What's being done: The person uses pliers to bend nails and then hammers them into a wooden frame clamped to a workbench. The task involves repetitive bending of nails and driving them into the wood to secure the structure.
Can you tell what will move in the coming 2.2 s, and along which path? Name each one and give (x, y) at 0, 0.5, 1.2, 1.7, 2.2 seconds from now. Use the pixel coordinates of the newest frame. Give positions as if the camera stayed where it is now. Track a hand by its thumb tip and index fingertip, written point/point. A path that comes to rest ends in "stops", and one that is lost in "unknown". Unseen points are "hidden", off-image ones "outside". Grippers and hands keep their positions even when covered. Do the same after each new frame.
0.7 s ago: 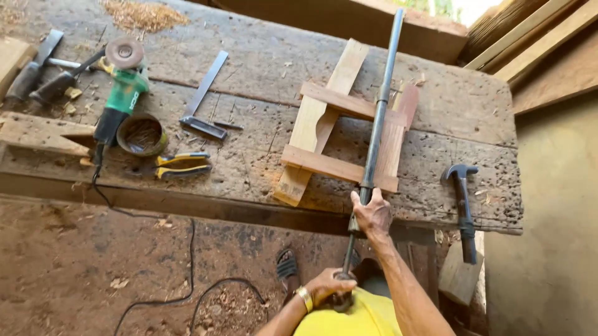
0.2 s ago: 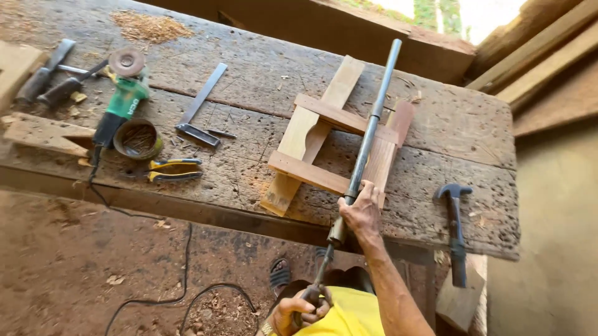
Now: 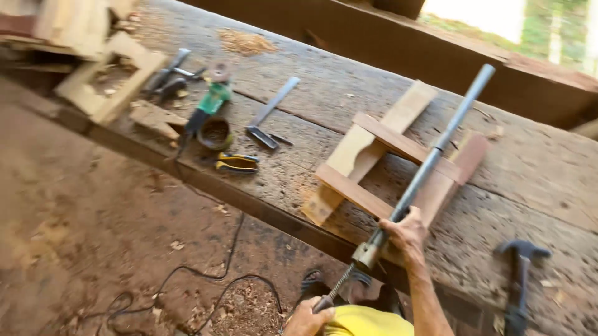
long metal pipe clamp: (411, 191) (402, 201) (541, 206) (581, 285) (573, 271)
small wooden frame with reddish rails: (387, 174) (387, 174) (387, 174) (400, 180) (395, 183)
left hand: (330, 313)/(331, 313) (323, 327)/(329, 323) (376, 294)/(369, 262) (364, 214)/(383, 201) (383, 205)/(392, 198)
right hand: (381, 221)/(403, 210) (390, 213)/(393, 214) (523, 218)/(523, 221) (559, 305)/(568, 315) (556, 315)/(571, 314)

